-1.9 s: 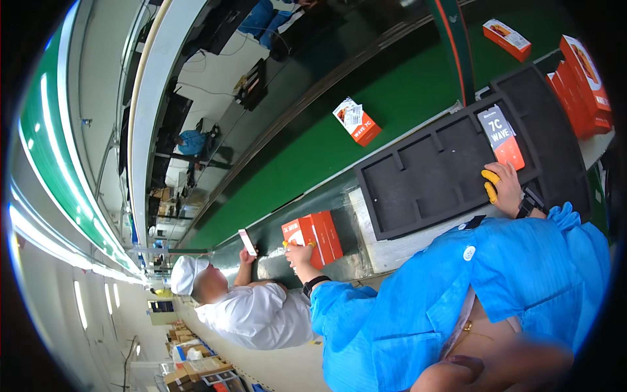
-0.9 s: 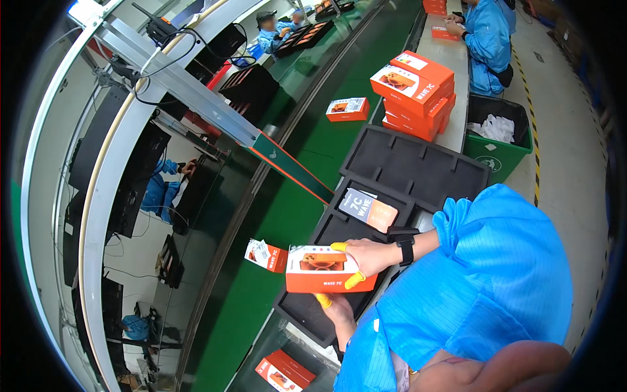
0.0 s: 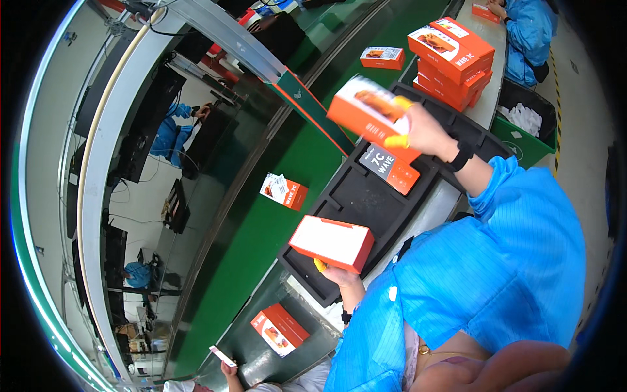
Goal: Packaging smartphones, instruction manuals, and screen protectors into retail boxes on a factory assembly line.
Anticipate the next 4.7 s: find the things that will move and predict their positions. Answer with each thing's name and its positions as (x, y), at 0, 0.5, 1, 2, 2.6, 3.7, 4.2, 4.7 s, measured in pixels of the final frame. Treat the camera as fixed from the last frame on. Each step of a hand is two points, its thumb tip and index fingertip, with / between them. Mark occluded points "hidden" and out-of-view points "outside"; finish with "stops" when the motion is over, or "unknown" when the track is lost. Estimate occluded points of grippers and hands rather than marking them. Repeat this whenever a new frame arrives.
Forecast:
orange and white phone box lid: (373, 117) (437, 124) (438, 130) (438, 130) (438, 130) (336, 224) stops
orange phone box base with white interior: (331, 243) (341, 238) (347, 233) (350, 231) (349, 232) (343, 234) (338, 236) (337, 235)
smartphone in 7C WAVE wrap: (389, 169) (389, 169) (389, 167) (346, 231) (348, 232) hidden hidden hidden
left hand: (312, 258)/(317, 237) (320, 250)/(328, 230) (327, 242)/(334, 228) (332, 241)/(338, 224) (329, 242)/(335, 227) (331, 238)/(336, 221) stops
right hand: (390, 141)/(395, 109) (419, 144)/(426, 121) (402, 167)/(406, 156) (365, 224)/(363, 215) (361, 210)/(366, 198) (358, 237)/(365, 206) (365, 245)/(363, 220) (362, 247)/(363, 219)

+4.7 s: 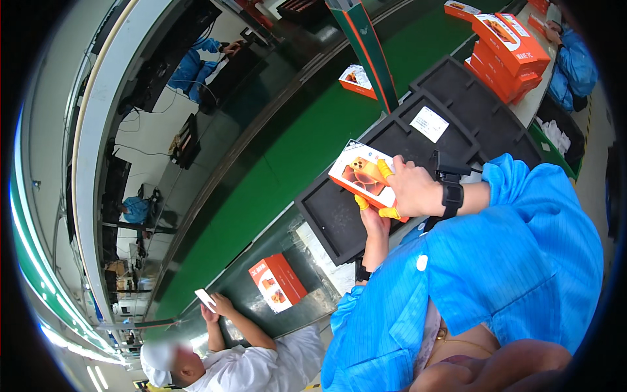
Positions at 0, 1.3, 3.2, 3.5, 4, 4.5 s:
orange and white phone box lid: (367, 177) (371, 178) (404, 182) (396, 183) (384, 180) (286, 125)
orange phone box base with white interior: (364, 189) (369, 185) (410, 183) (397, 186) (383, 182) (288, 120)
white barcode label sheet: (429, 123) (429, 123) (426, 135) (418, 131) (384, 181) (278, 130)
left hand: (353, 195)/(363, 178) (356, 192)/(365, 181) (359, 191)/(349, 177) (360, 194)/(354, 179) (359, 195)/(356, 185) (268, 160)/(269, 156)
right hand: (392, 206)/(398, 177) (390, 207)/(394, 180) (428, 146)/(431, 125) (417, 133)/(416, 116) (378, 168)/(372, 132) (434, 191)/(431, 177)

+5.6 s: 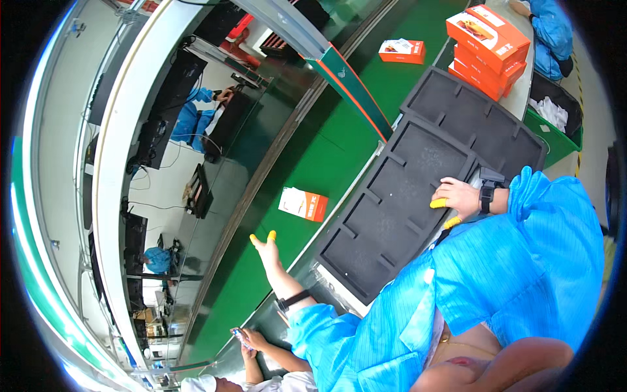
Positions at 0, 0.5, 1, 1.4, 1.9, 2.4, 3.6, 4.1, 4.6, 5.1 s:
black foam tray: (397, 204) (414, 160) (473, 121) stops
orange and white phone box lid: (304, 323) (304, 323) (304, 323) (304, 323) (302, 320) (301, 323) (379, 233) (378, 235) (378, 234) (381, 202)
orange phone box base with white interior: hidden hidden hidden hidden (306, 319) (307, 321) (377, 245) (377, 249) (377, 252) (365, 247)
left hand: (264, 235)/(247, 234) (301, 272)/(283, 275) (375, 240)/(347, 238) (352, 273)/(331, 277) (314, 307)/(291, 319) (312, 324)/(291, 333) (362, 247)/(365, 228) (362, 254)/(364, 233) (359, 261)/(360, 239) (346, 268)/(344, 242)
right hand: (443, 219)/(433, 205) (477, 204)/(481, 188) (466, 158)/(471, 149) (473, 153)/(475, 143) (432, 206)/(426, 192) (429, 217)/(421, 205) (401, 248)/(384, 218) (401, 248)/(383, 222) (401, 246)/(385, 216) (395, 225)/(383, 195)

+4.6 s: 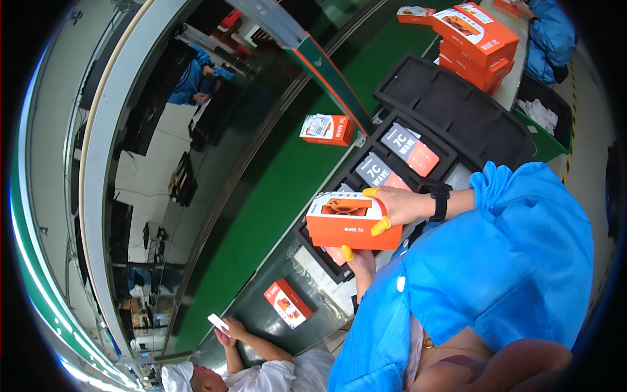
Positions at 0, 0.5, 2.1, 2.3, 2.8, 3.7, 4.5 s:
orange and white phone box lid: (352, 220) (352, 188) (448, 109) (448, 109) (448, 109) (448, 109) (390, 112)
orange phone box base with white interior: (352, 239) (341, 235) (320, 265) (318, 267) (327, 249) (318, 267) (327, 250)
smartphone in 7C WAVE wrap: (335, 254) hidden (329, 237) (328, 239) (324, 247) (316, 267) (324, 251)
left hand: (335, 248)/(337, 226) (321, 255)/(320, 229) (310, 276)/(310, 262) (305, 278)/(306, 263) (319, 256)/(323, 242) (304, 278)/(309, 262) (316, 262)/(315, 248)
right hand: (375, 233)/(360, 204) (368, 211)/(358, 182) (336, 234)/(346, 229) (332, 239)/(348, 230) (332, 245)/(348, 235) (346, 232)/(342, 219) (406, 132)/(410, 95)

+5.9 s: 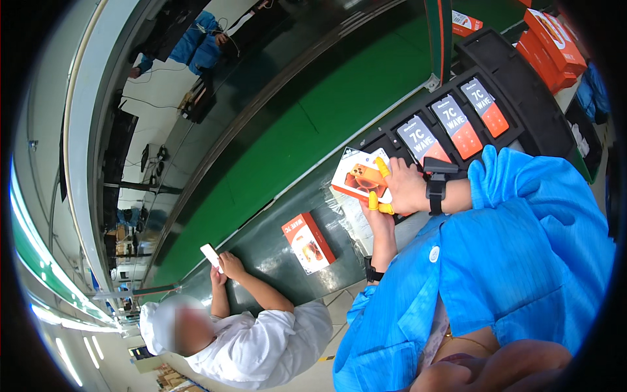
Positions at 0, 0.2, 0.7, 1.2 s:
orange and white phone box lid: (365, 177) (365, 178) (322, 126) (340, 106)
orange phone box base with white interior: (363, 186) (363, 186) (325, 128) (342, 109)
left hand: (364, 192)/(362, 180) (369, 192)/(361, 180) (305, 171)/(306, 164) (386, 186)/(357, 183)
right hand: (382, 204)/(393, 178) (380, 204)/(383, 168) (333, 129)/(332, 129) (342, 112)/(354, 108)

